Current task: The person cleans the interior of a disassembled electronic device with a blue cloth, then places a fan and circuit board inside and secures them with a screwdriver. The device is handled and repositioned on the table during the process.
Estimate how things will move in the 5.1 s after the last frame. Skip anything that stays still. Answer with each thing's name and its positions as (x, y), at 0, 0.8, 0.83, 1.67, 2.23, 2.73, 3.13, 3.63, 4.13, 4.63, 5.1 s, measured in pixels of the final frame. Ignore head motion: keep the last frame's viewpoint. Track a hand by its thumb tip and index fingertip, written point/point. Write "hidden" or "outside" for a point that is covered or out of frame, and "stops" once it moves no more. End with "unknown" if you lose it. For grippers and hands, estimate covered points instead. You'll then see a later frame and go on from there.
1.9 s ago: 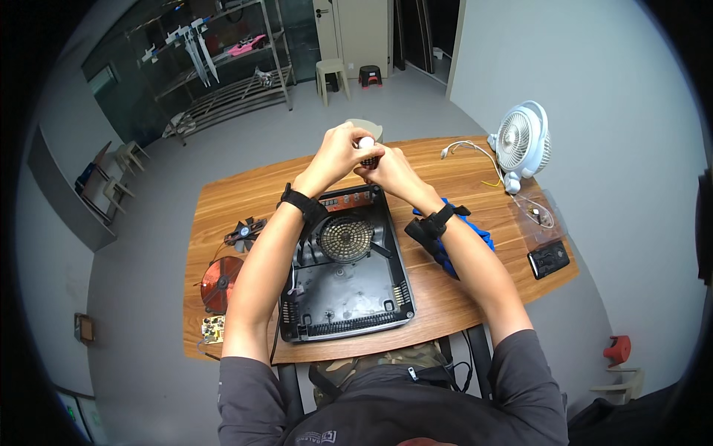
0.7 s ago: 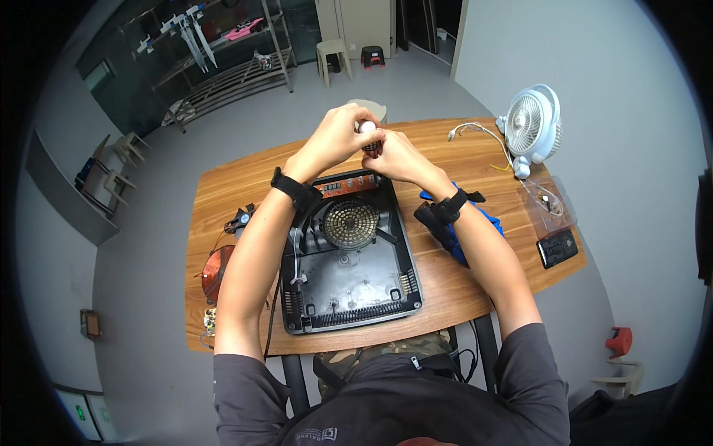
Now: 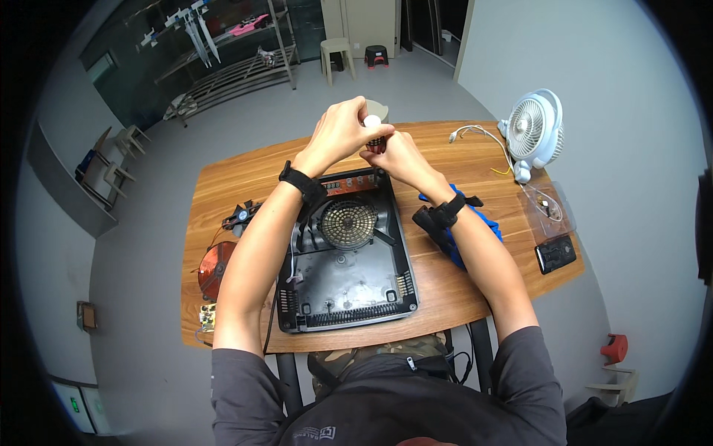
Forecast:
red-handled screwdriver with white cap: (377, 144) (373, 148) (373, 148) (378, 148) (390, 143) (395, 142) (395, 143) (364, 143) (354, 143) (374, 126) (376, 131)
left hand: (388, 129)/(363, 122) (387, 132)/(368, 125) (386, 131)/(366, 126) (390, 138)/(370, 122) (369, 150)/(366, 147) (370, 183)/(372, 180) (377, 182)/(376, 178) (270, 208)/(269, 207) (273, 217)/(272, 214) (276, 161)/(275, 159) (373, 129)/(378, 94)
right hand: (366, 155)/(376, 151) (367, 161)/(377, 158) (367, 162)/(377, 158) (368, 160)/(376, 154) (380, 153)/(392, 149) (382, 153)/(396, 149) (384, 154)/(396, 148) (356, 156)/(367, 151) (349, 158)/(361, 151) (359, 138)/(377, 133) (366, 143)/(374, 133)

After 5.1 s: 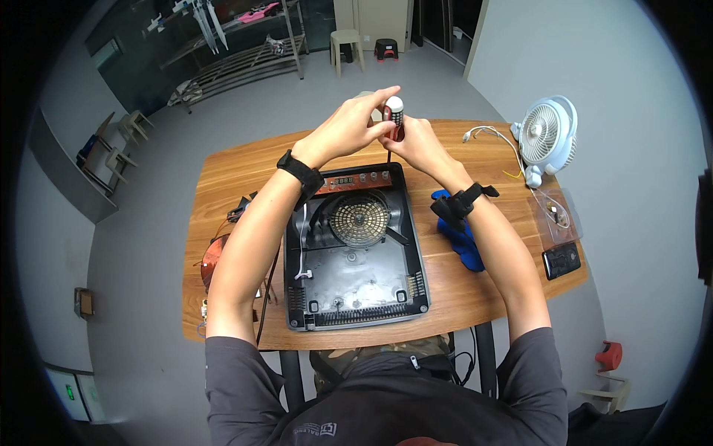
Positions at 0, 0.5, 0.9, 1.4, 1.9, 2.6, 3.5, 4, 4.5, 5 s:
red-handled screwdriver with white cap: (393, 127) (391, 133) (385, 132) (379, 130) (381, 131) (375, 133) (381, 129) (384, 126) (380, 129) (376, 129)
left hand: (391, 125)/(398, 89) (393, 129)/(400, 101) (387, 122)/(383, 99) (382, 123)/(380, 102) (385, 123)/(379, 102) (379, 123)/(384, 105) (386, 114)/(382, 104) (382, 112)/(378, 99) stops
right hand: (382, 139)/(390, 129) (380, 144)/(391, 141) (376, 145)/(382, 138) (369, 144)/(378, 135) (369, 146)/(378, 138) (372, 148)/(376, 141) (373, 146)/(379, 139) (376, 144)/(381, 136) (375, 146)/(381, 137) (376, 146)/(378, 141)

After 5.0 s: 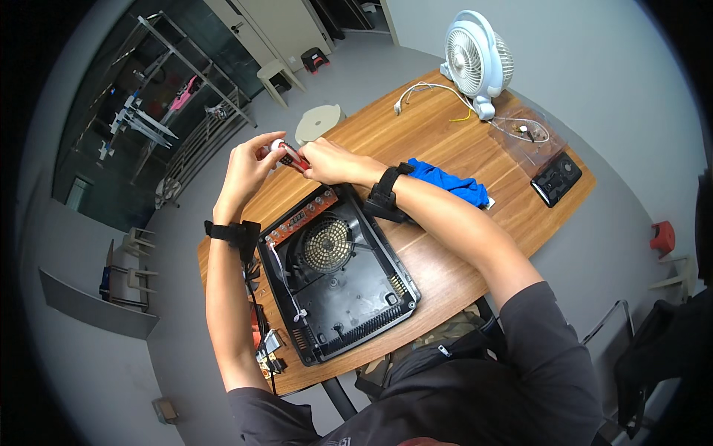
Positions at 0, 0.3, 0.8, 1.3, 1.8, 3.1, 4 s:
red-handled screwdriver with white cap: (295, 161) (295, 162) (296, 162) (304, 157) (293, 160) (298, 162) (288, 148)
left hand: (285, 150)/(280, 140) (286, 145)/(278, 138) (289, 146)/(274, 146) (294, 154)/(290, 133) (292, 153)/(288, 134) (296, 149)/(282, 144) (277, 177)/(274, 170)
right hand: (307, 173)/(307, 167) (305, 172)/(306, 162) (304, 178)/(308, 164) (312, 173)/(315, 164) (297, 170)/(298, 159) (306, 174)/(304, 161) (287, 171)/(296, 158)

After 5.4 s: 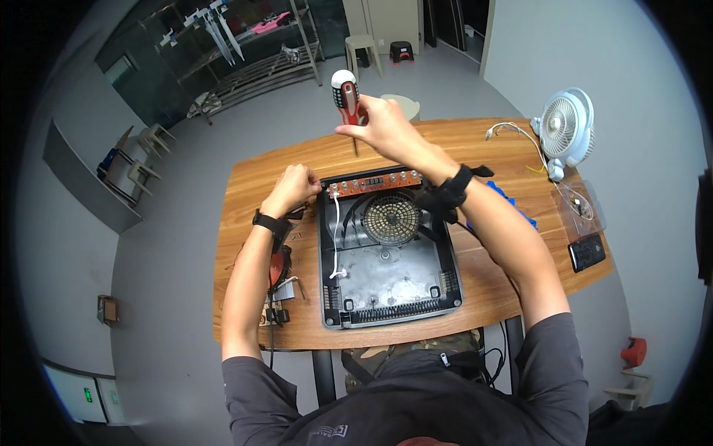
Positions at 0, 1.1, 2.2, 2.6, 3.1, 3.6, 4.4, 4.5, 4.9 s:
red-handled screwdriver with white cap: (350, 108) (454, 203) (433, 237) stops
narrow orange control circuit board with white cable: (374, 183) (374, 183) (371, 184) (363, 173) (324, 157) (289, 157) (289, 182) (289, 182) (298, 180)
left hand: (317, 188)/(316, 187) (305, 228)/(304, 219) (338, 193)/(345, 182) (331, 185)/(335, 174) (289, 167)/(295, 157) (261, 169)/(266, 158) (268, 188)/(272, 185) (266, 189)/(272, 183) (300, 199)/(301, 181)
right hand: (339, 132)/(355, 120) (447, 202)/(466, 211) (406, 186)/(402, 169) (400, 175)/(396, 160) (364, 160)/(363, 142) (327, 158)/(328, 142) (319, 183)/(318, 172) (316, 179)/(315, 168) (380, 144)/(380, 135)

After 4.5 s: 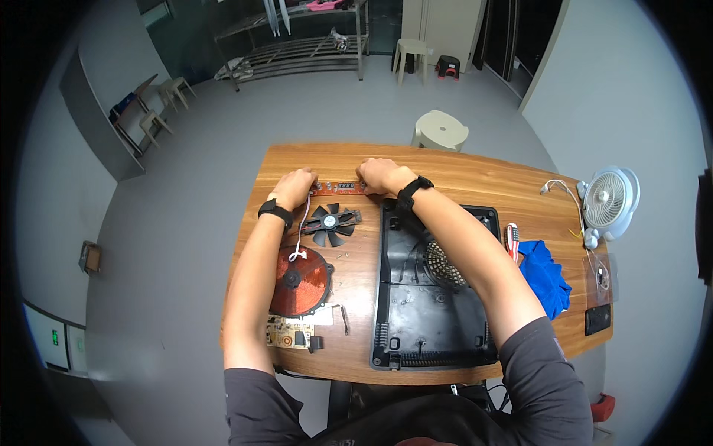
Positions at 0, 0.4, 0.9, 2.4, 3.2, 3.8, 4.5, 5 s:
narrow orange control circuit board with white cable: (338, 187) (357, 191) stops
blue cloth: (545, 277) (545, 277) (529, 275) (484, 242) (485, 239) (489, 244) (498, 240) (493, 251)
left hand: (305, 186)/(313, 180) (354, 214)/(359, 193) (416, 322)/(434, 273) (407, 333)/(445, 277) unknown
right hand: (366, 190)/(365, 176) (451, 175)/(451, 165) (519, 270)/(528, 242) (465, 240)/(466, 215) (462, 237)/(467, 215) (469, 235)/(475, 212) (470, 243)/(477, 226) (469, 246)/(480, 222)

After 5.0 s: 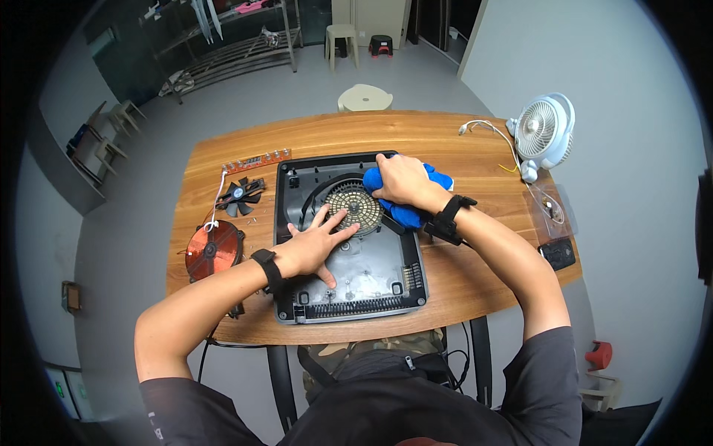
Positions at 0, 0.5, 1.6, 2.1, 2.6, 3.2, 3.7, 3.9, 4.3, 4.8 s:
blue cloth: (404, 194) (393, 194) (386, 169) (390, 184) (386, 182) (389, 181) (386, 175) (392, 193) (391, 206) (402, 179)
right hand: (378, 194)/(386, 168) (394, 230)/(370, 175) (393, 198)/(376, 152) (406, 219)/(383, 189) (397, 204)/(374, 179) (403, 214)/(381, 177) (394, 197)/(385, 164) (390, 199)/(386, 168) (386, 221)/(378, 184) (396, 181)/(389, 151)

